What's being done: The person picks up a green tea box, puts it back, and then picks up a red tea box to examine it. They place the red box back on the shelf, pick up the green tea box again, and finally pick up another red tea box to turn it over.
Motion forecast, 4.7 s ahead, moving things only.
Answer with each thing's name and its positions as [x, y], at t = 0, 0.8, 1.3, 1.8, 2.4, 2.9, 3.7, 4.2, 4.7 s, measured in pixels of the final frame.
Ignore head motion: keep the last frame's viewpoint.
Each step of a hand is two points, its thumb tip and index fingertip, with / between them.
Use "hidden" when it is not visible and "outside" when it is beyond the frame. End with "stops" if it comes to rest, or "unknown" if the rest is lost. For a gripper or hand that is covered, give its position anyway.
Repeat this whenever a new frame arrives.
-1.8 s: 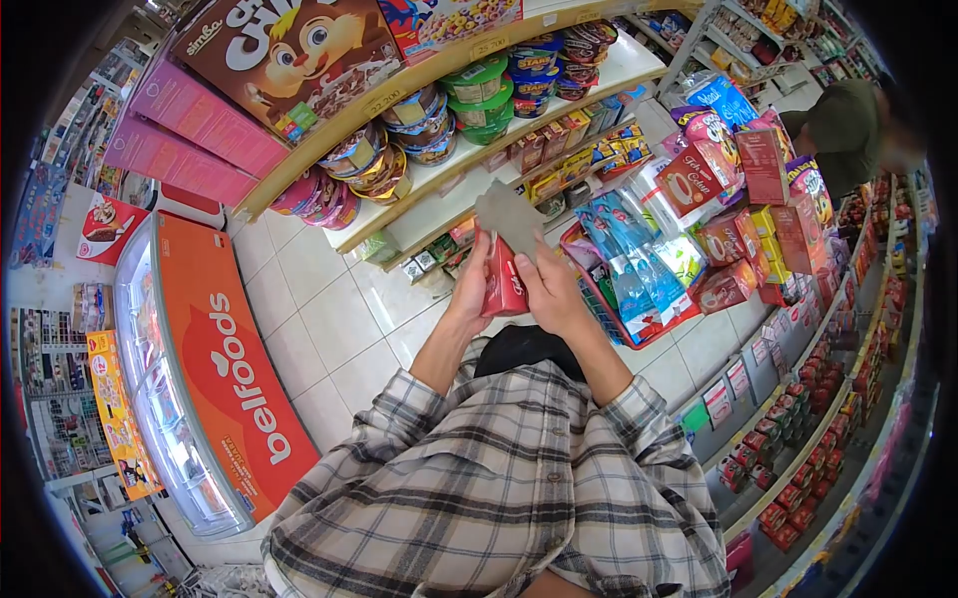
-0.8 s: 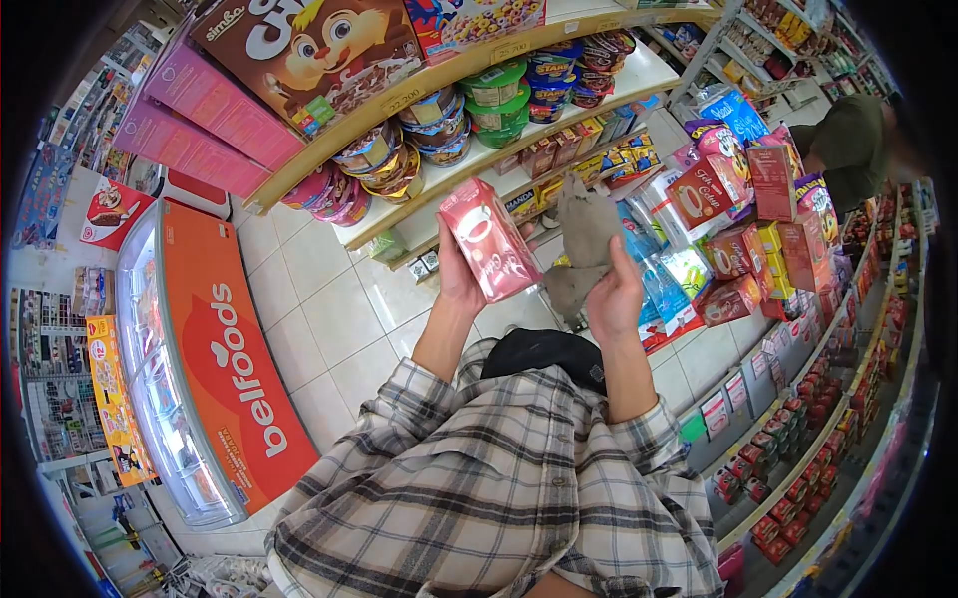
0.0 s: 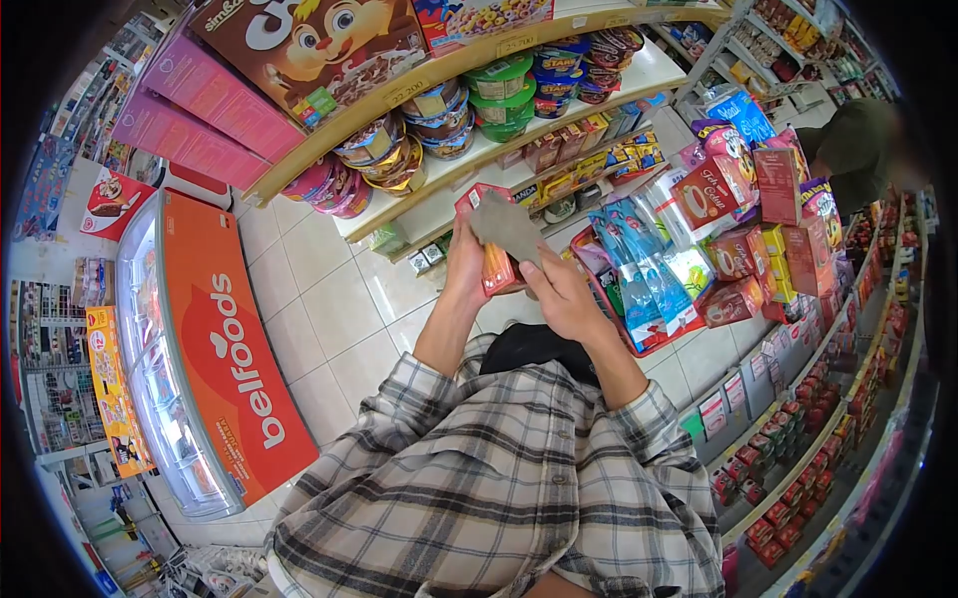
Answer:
red Teh Celup tea box: [491, 239] [532, 219] [492, 200] [541, 255] [523, 241] [531, 251] [513, 202] [533, 207] [518, 167]
gray cleaning cloth: [506, 227] [558, 290] [590, 258] [572, 206] [602, 274] [674, 326] [666, 456] [655, 460] [648, 465]
left hand: [462, 206]/[496, 201] [569, 222]/[505, 194] [470, 197]/[467, 183] [517, 219]/[541, 224] [516, 235]/[527, 231] [506, 236]/[527, 249] [498, 198]/[491, 204] [514, 221]/[502, 192] [512, 176]/[483, 155]
right hand: [526, 267]/[514, 247] [604, 239]/[577, 218] [636, 264]/[605, 241] [579, 241]/[557, 235] [638, 277]/[615, 262] [721, 352]/[707, 318] [712, 479]/[710, 461] [670, 475]/[667, 459] [663, 477]/[661, 459]

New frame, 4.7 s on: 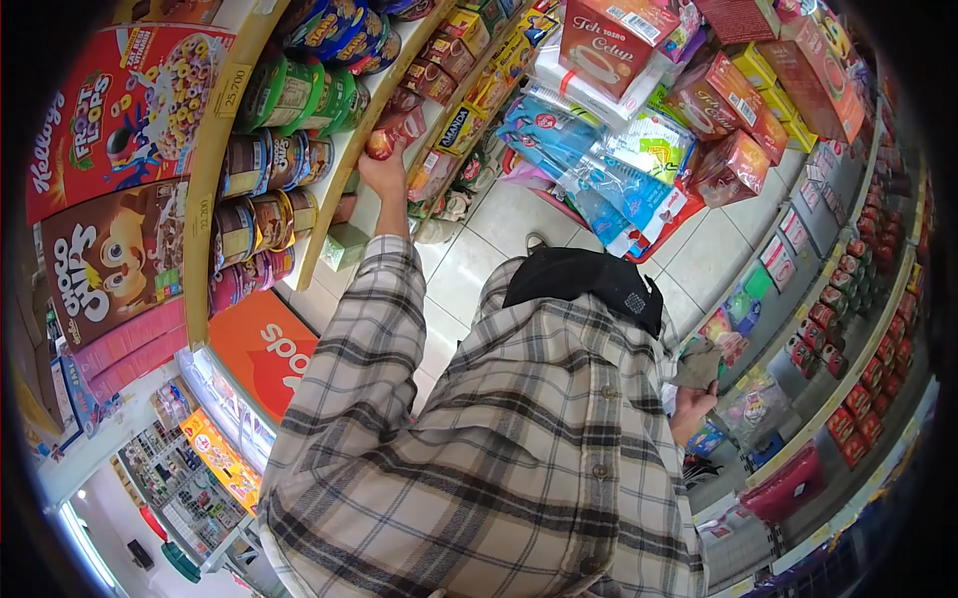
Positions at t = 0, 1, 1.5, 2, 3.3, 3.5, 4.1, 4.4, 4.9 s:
red Teh Celup tea box: [395, 133] [407, 113] stops
gray cleaning cloth: [698, 369] [691, 393] [719, 359] [749, 333] [578, 355] [502, 388] [416, 314] [392, 370] [439, 408]
red Teh Celup tea box: [729, 169] [729, 169] [729, 169] [715, 166] [541, 322] [427, 321] [454, 347] [415, 360] [382, 348]
left hand: [402, 139]/[365, 138] [424, 125]/[397, 138] [743, 210]/[714, 139] [744, 198]/[713, 158] [483, 340]/[502, 275] [360, 368]/[380, 316] [394, 376]/[418, 344] [365, 383]/[388, 357] [336, 377]/[358, 349]
right hand: [716, 380]/[712, 359] [701, 401]/[696, 385] [728, 370]/[726, 355] [766, 347]/[760, 328] [614, 407]/[582, 366] [549, 420]/[523, 399] [430, 349]/[424, 324] [408, 398]/[405, 387] [468, 405]/[446, 387]

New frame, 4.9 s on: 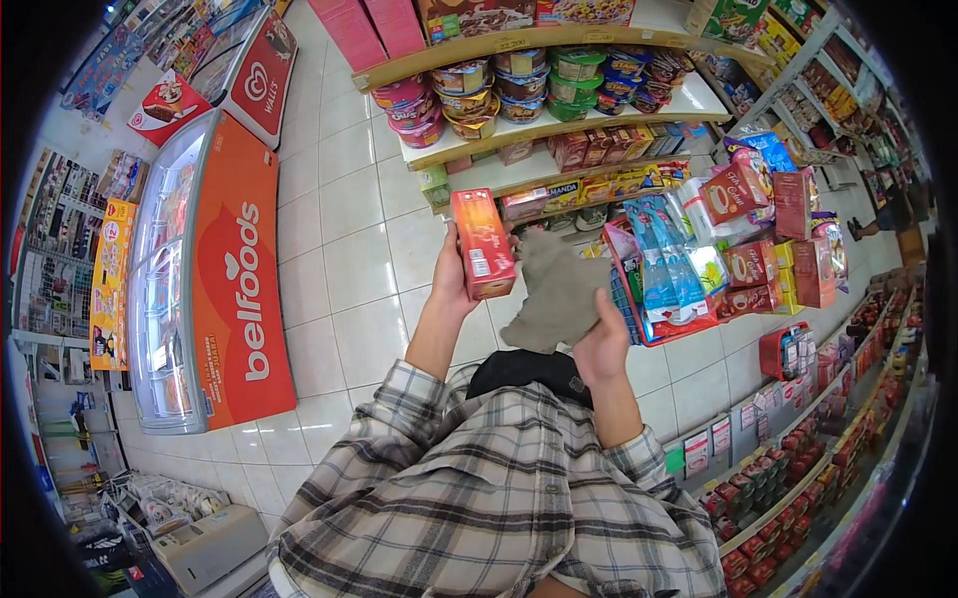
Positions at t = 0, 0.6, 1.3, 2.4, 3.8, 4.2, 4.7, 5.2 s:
gray cleaning cloth: [557, 289] [610, 249] [679, 288] [648, 330] [653, 300] [663, 300] [780, 336] [771, 388]
red Teh Celup tea box: [482, 244] [571, 278] [609, 289] [607, 282] [566, 334] [569, 303] [567, 231] [543, 173]
left hand: [453, 218]/[493, 216] [568, 241]/[588, 253] [604, 263]/[632, 256] [647, 280]/[608, 268] [579, 311]/[567, 302] [579, 287]/[549, 284] [568, 203]/[575, 202] [540, 164]/[518, 161]
right hand: [602, 289]/[580, 274] [614, 279]/[597, 286] [702, 275]/[680, 269] [667, 290]/[641, 288] [675, 297]/[655, 311] [695, 290]/[674, 282] [817, 355]/[809, 323] [806, 415]/[805, 389]

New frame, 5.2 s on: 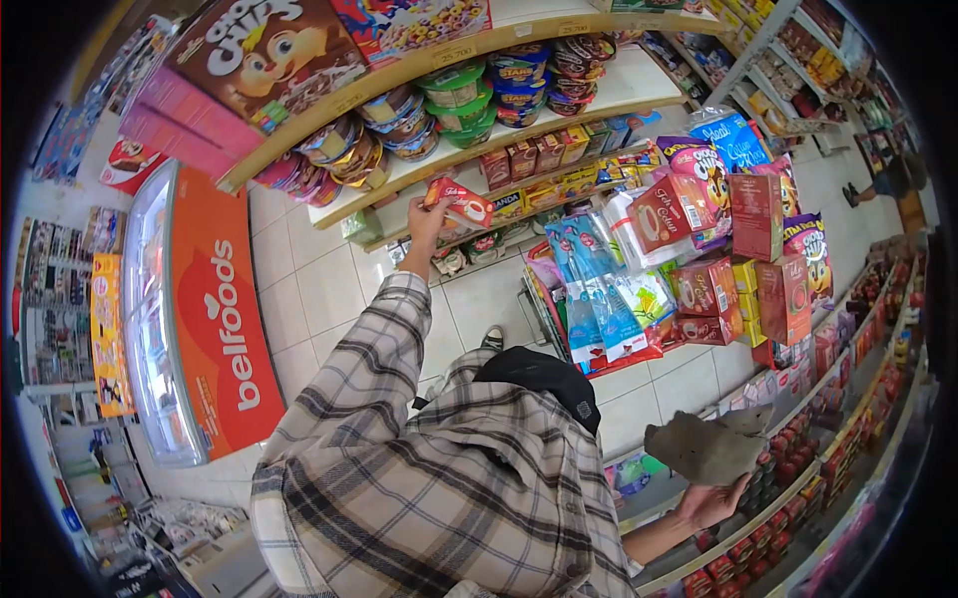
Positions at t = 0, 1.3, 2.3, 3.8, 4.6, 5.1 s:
gray cleaning cloth: [708, 446] [603, 477] [573, 523] [571, 513] [554, 522] [577, 501]
red Teh Celup tea box: [460, 205] [470, 227] [466, 216] [464, 172] [473, 169] [473, 169]
left hand: [449, 200]/[428, 198] [462, 195]/[473, 202] [464, 186]/[457, 175] [471, 179]/[457, 163] [463, 167]/[454, 164] [502, 241]/[488, 229]
right hand: [748, 481]/[751, 450] [618, 494]/[621, 480] [583, 544]/[588, 529] [583, 530]/[588, 515] [561, 543]/[568, 528] [584, 520]/[590, 503]

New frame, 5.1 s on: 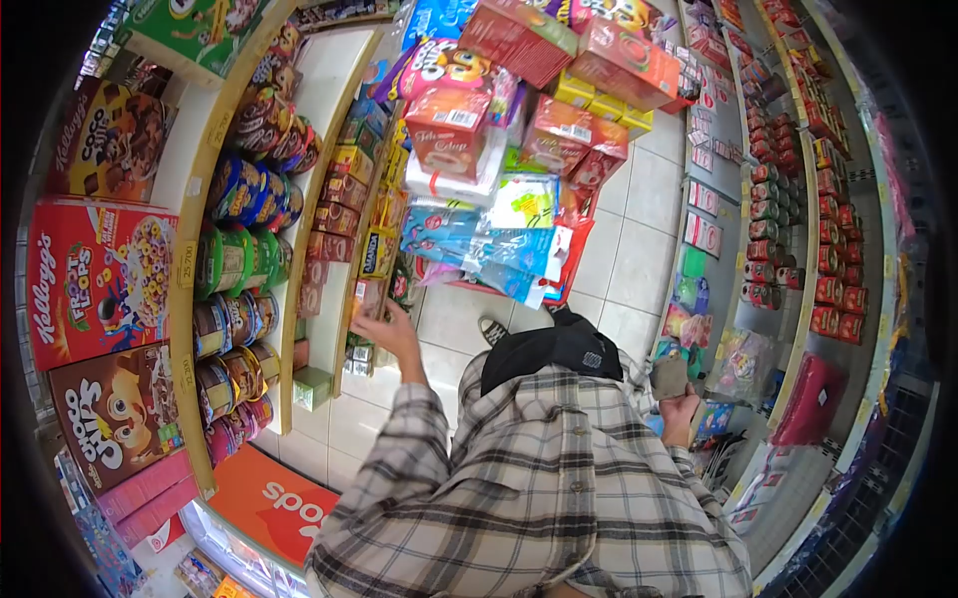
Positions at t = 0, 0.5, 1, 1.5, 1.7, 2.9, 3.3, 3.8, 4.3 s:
gray cleaning cloth: [669, 377] [690, 327] [701, 314] [698, 303] [698, 308] [737, 240] [713, 187] [619, 284] [639, 225]
orange-red Dale's Estate tea box: [626, 64] [626, 64] [626, 64] [626, 64] [626, 64] [645, 193] [645, 286] [555, 300] [594, 323]
left hand: [386, 299]/[367, 305] [612, 183]/[607, 156] [634, 177]/[629, 140] [621, 137]/[592, 103] [673, 123]/[629, 68] [690, 236]/[624, 156] [689, 371]/[638, 234] [635, 344]/[494, 326] [656, 392]/[555, 373]
right hand: [689, 383]/[680, 367] [710, 327]/[698, 314] [718, 313]/[711, 305] [718, 308]/[709, 298] [718, 311]/[705, 300] [772, 238]/[752, 219] [731, 229]/[700, 202] [638, 277]/[596, 285] [657, 240]/[609, 236]

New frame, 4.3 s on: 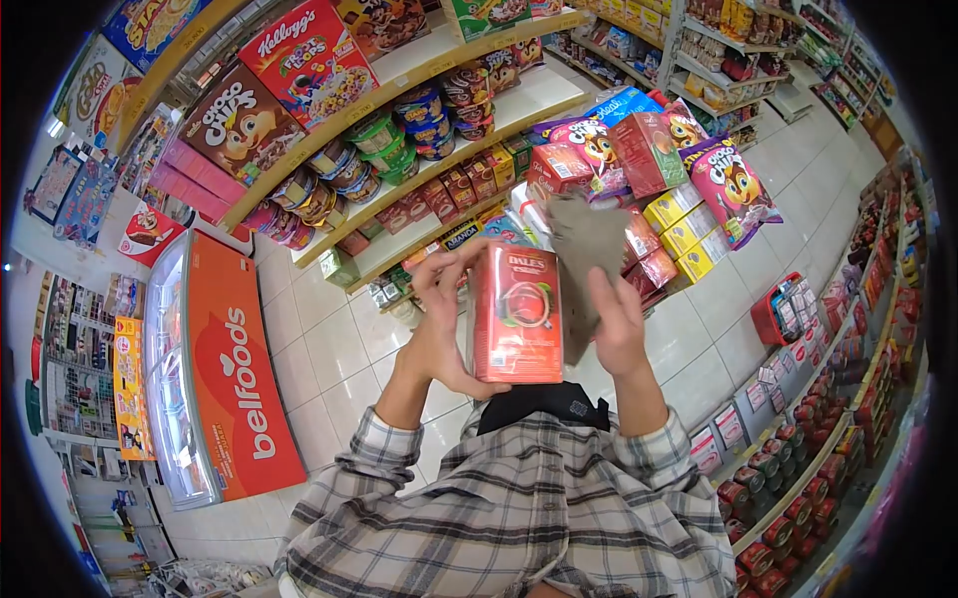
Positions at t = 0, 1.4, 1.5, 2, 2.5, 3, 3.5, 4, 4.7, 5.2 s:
gray cleaning cloth: [585, 266] [553, 248] [544, 255] [533, 279] [584, 266] [514, 272] [502, 321] [499, 258] [513, 330] [496, 383]
orange-red Dale's Estate tea box: [518, 315] [518, 336] [507, 338] [518, 359] [519, 351] [487, 343] [446, 302] [466, 313] [409, 278] [464, 296]
left hand: [511, 382]/[455, 253] [505, 384]/[494, 295] [466, 347]/[478, 287] [508, 376]/[493, 300] [475, 356]/[515, 331] [456, 314]/[483, 311] [394, 291]/[441, 272] [428, 296]/[465, 285] [369, 293]/[407, 257] [501, 340]/[439, 286]
right hand: [587, 279]/[565, 264] [578, 266]/[552, 277] [564, 274]/[541, 287] [569, 288]/[569, 325] [647, 261]/[614, 237] [529, 299]/[500, 312] [541, 314]/[509, 306] [509, 283]/[475, 292] [558, 299]/[519, 282] [532, 300]/[492, 290]

